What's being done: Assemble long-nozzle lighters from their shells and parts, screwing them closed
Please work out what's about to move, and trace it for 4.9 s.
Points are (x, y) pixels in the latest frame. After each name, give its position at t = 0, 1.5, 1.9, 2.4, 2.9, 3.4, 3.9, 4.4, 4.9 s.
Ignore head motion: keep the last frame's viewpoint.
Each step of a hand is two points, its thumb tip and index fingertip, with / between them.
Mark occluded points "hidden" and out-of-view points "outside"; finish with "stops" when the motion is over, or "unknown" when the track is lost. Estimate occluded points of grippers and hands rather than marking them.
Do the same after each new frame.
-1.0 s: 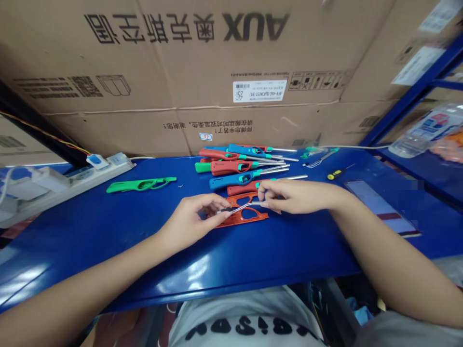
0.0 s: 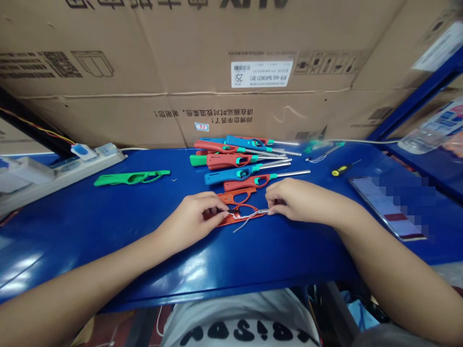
metal nozzle with green tip and wires: (263, 211) (252, 217) (239, 218) (237, 219) (241, 221) (239, 219) (247, 220) (250, 219) (263, 214)
left hand: (228, 213)/(230, 215) (229, 216)/(233, 214) (229, 218)/(234, 219) (225, 226)/(235, 218) (230, 228)/(237, 221) (229, 226)/(235, 220) (227, 227)/(240, 224) (226, 227)/(238, 223) (225, 225)/(233, 220)
right hand: (276, 209)/(275, 214) (259, 214)/(256, 213) (241, 213)/(241, 217) (239, 218)/(242, 217) (242, 216)/(246, 216) (247, 229)/(249, 230) (258, 218)/(250, 220) (260, 221)/(255, 228) (252, 219)/(253, 223)

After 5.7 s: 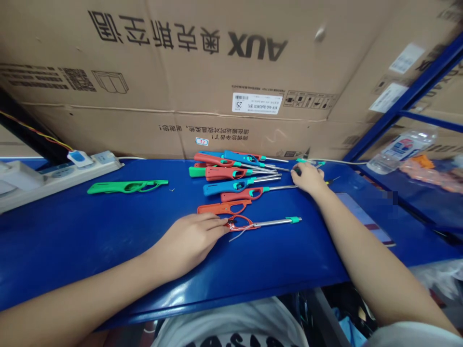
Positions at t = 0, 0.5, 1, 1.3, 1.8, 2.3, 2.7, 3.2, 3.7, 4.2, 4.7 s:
small green plastic trigger: hidden hidden (299, 166) (300, 161) (276, 198) (275, 204) (271, 204) (276, 209) (281, 211) stops
right hand: (292, 170)/(291, 171) (294, 171)/(294, 170) (294, 174)/(291, 169) (291, 167)/(293, 158) (257, 205)/(271, 211) (261, 200)/(279, 207) (264, 203)/(273, 204) (263, 193)/(274, 203) (268, 204)/(278, 204) (270, 211)/(276, 204) (275, 210)/(277, 205)

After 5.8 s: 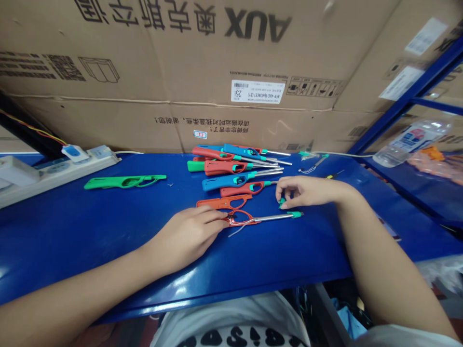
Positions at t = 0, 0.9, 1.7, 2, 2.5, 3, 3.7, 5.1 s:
orange open lighter shell half: (230, 221) (226, 224) (219, 227) (218, 227) (221, 226) (231, 224) (232, 225) (235, 228)
small green plastic trigger: (283, 201) (241, 216) (232, 220) (231, 220) (231, 220) (236, 222) (238, 223) (238, 226)
left hand: (221, 229)/(231, 227) (223, 230)/(233, 219) (221, 231)/(229, 221) (220, 231)/(228, 222) (224, 230)/(233, 216) (225, 232)/(238, 220) (225, 231)/(238, 222) (226, 232)/(236, 224)
right hand: (281, 210)/(279, 202) (250, 218)/(250, 220) (242, 223)/(242, 229) (245, 224)/(245, 231) (250, 225)/(244, 228) (244, 206)/(250, 209) (297, 160)/(300, 155) (300, 163)/(303, 159)

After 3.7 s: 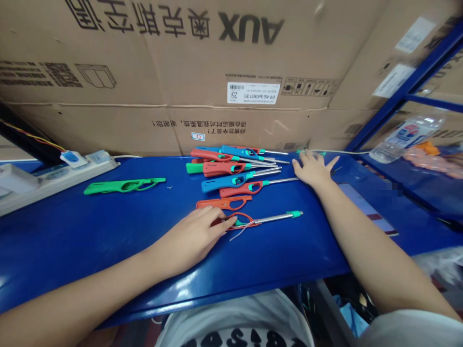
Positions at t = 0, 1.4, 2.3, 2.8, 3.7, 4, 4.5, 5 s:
small clear gas tank with valve: hidden hidden (231, 207) (228, 219) (230, 219) (223, 204) (221, 203) (223, 209)
left hand: (225, 231)/(237, 222) (226, 233)/(236, 224) (229, 228)/(238, 211) (231, 228)/(230, 222) (230, 224)/(234, 222) (224, 210)/(225, 214) (224, 207)/(222, 210) (225, 211)/(224, 214)
right hand: (294, 159)/(298, 153) (298, 162)/(301, 158) (234, 210)/(229, 204) (237, 232)/(223, 219) (239, 215)/(227, 211) (240, 220)/(239, 215) (240, 223)/(242, 225) (232, 216)/(236, 215)

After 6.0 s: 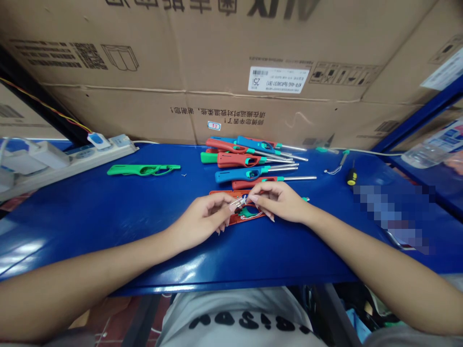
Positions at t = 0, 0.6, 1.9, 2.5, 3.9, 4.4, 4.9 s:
small clear gas tank with valve: (238, 203) (238, 206) (236, 209) (237, 208) (240, 203) (241, 207) (233, 216)
left hand: (239, 206)/(239, 210) (241, 208)/(241, 213) (240, 213)/(242, 217) (243, 211)/(242, 218) (243, 206)/(246, 211) (242, 210)/(246, 217) (238, 207)/(230, 218)
right hand: (249, 199)/(250, 202) (249, 202)/(251, 206) (248, 206)/(250, 210) (248, 204)/(254, 209) (248, 196)/(251, 203) (245, 199)/(252, 205) (251, 186)/(253, 193)

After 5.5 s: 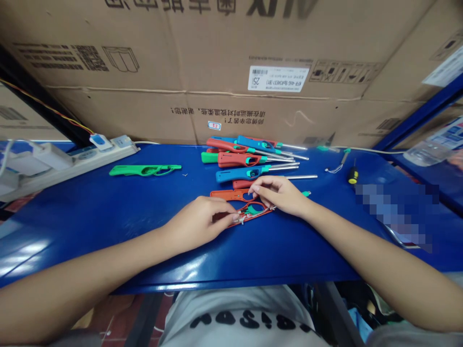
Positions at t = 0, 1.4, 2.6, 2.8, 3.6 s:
left hand: (239, 217)/(241, 223) (235, 221)/(239, 222) (239, 228)/(254, 217) stops
right hand: (251, 188)/(251, 195) (255, 224)/(239, 223) (266, 213)/(266, 213) (265, 212)/(266, 214) (264, 200)/(251, 200)

